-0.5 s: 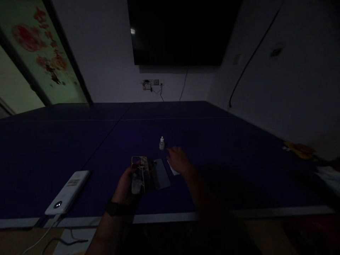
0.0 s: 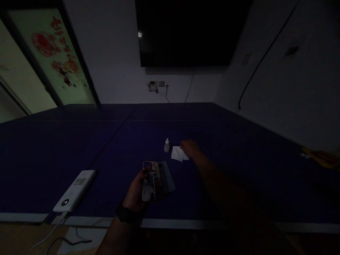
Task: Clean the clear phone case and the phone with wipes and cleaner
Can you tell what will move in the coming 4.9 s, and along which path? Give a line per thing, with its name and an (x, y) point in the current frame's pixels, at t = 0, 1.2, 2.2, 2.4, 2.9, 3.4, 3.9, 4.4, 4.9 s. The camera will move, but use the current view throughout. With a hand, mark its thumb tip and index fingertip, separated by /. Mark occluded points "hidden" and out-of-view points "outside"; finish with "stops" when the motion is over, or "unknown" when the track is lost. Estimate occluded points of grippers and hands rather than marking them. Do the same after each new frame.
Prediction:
blue smartphone: (167, 177) (166, 176) (167, 164) (167, 164) (169, 166) (162, 162) (165, 166) (164, 161) (164, 162)
patterned phone case: (151, 181) (163, 177) (166, 165) (166, 165) (168, 167) (161, 162) (164, 167) (163, 162) (163, 162)
left hand: (150, 174)/(153, 167) (174, 195)/(161, 180) unknown
right hand: (178, 149)/(180, 145) (159, 164)/(160, 162) (165, 152)/(165, 152) (170, 149)/(167, 153) (172, 150)/(172, 157) (173, 157)/(169, 153) (175, 153)/(171, 158) (179, 149)/(173, 153) (178, 149)/(174, 151)

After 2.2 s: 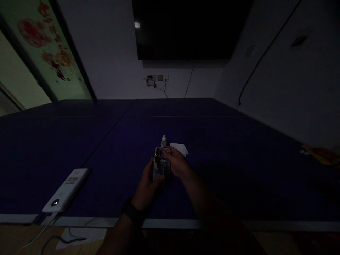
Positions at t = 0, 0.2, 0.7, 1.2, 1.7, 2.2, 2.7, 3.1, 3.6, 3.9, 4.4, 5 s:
blue smartphone: (162, 163) (162, 163) (165, 165) (158, 161) (160, 165) (159, 160) (160, 160) (164, 160) (162, 159) (148, 158) (156, 167) (163, 170)
patterned phone case: (162, 163) (162, 163) (164, 165) (157, 161) (160, 165) (159, 160) (159, 160) (164, 160) (162, 159) (148, 158) (156, 167) (163, 170)
right hand: (161, 149)/(162, 149) (166, 146)/(164, 150) (168, 148)/(168, 155) (169, 155)/(165, 151) (171, 151)/(167, 156) (176, 147)/(169, 150) (174, 147)/(170, 148) (173, 149)/(171, 148) (166, 156)/(163, 157) (158, 159)/(156, 160) (149, 177)/(150, 166) (161, 173)/(159, 162)

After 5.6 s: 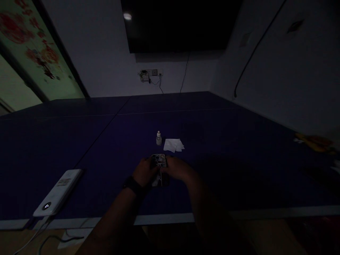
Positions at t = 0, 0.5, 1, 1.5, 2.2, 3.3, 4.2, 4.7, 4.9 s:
blue smartphone: (159, 169) (160, 170) (160, 170) (160, 170) (160, 170) (162, 170) (157, 156) (158, 158) (158, 159)
patterned phone case: (159, 169) (160, 170) (160, 170) (160, 170) (160, 170) (162, 170) (157, 156) (158, 158) (158, 159)
left hand: (158, 167)/(157, 163) (140, 148)/(141, 143) (137, 150)/(139, 144) (137, 149)/(139, 145) (140, 149)/(139, 147) (158, 156)/(158, 152) (156, 155)/(160, 144) (154, 147)/(157, 148) (150, 138)/(153, 142)
right hand: (161, 172)/(160, 163) (181, 144)/(181, 139) (186, 145)/(183, 140) (186, 144)/(183, 140) (187, 144)/(185, 139) (161, 162)/(161, 148) (157, 161)/(159, 155) (165, 149)/(161, 152) (163, 148)/(156, 156)

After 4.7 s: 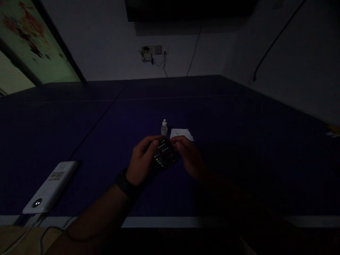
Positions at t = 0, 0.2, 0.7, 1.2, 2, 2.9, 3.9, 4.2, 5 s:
blue smartphone: (165, 153) (164, 154) (163, 148) (158, 147) (162, 152) (162, 151) (166, 151) stops
patterned phone case: (165, 153) (164, 154) (163, 148) (158, 147) (162, 152) (162, 151) (166, 150) stops
left hand: (160, 140)/(163, 140) (154, 129)/(158, 133) (153, 131)/(160, 131) (147, 132)/(161, 135) (155, 135)/(167, 140) (154, 134)/(162, 134) (162, 145)/(164, 147) (156, 140)/(160, 144) (153, 141)/(159, 143)
right hand: (173, 142)/(168, 145) (170, 140)/(161, 149) (171, 142)/(158, 149) (174, 139)/(170, 147) (167, 144)/(158, 144) (168, 141)/(159, 148) (174, 146)/(164, 149) stops

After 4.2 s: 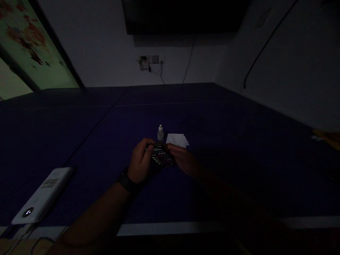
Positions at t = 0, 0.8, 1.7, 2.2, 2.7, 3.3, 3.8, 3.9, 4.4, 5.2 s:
blue smartphone: (162, 155) (161, 155) (163, 156) (164, 162) (164, 163) (163, 164) (162, 164) (162, 163) (163, 165) (161, 170)
patterned phone case: (162, 155) (161, 155) (163, 155) (164, 161) (164, 162) (163, 163) (163, 163) (162, 162) (163, 163) (161, 170)
left hand: (152, 145)/(155, 149) (149, 146)/(155, 148) (160, 157)/(160, 158) (161, 163)/(161, 166) (161, 163)/(161, 164) (161, 164)/(159, 167) (161, 164)/(159, 167) (161, 164)/(159, 166) (159, 165)/(156, 170) (162, 167)/(153, 177)
right hand: (168, 149)/(162, 153) (167, 151)/(161, 155) (166, 155)/(162, 156) (167, 162)/(162, 163) (167, 163)/(161, 163) (167, 164)/(161, 165) (165, 165)/(160, 166) (165, 165)/(159, 166) (164, 166)/(160, 168) (167, 166)/(166, 174)

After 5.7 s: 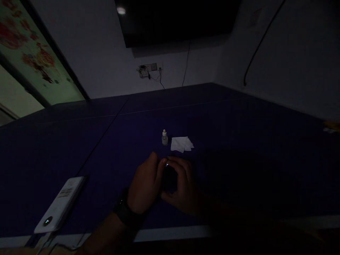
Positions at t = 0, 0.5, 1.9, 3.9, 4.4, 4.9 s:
blue smartphone: (169, 177) (179, 170) (180, 163) (180, 165) (178, 166) (174, 175)
patterned phone case: (168, 176) (177, 170) (176, 163) (178, 165) (176, 166) (174, 176)
left hand: (165, 159)/(161, 169) (173, 157)/(169, 168) (173, 156)/(174, 152) (178, 158)/(178, 156) (175, 159)/(172, 158) (175, 165)/(174, 167)
right hand: (160, 184)/(166, 163) (167, 177)/(175, 159) (169, 178)/(173, 151) (168, 171)/(174, 151) (166, 174)/(173, 153) (172, 169)/(176, 167)

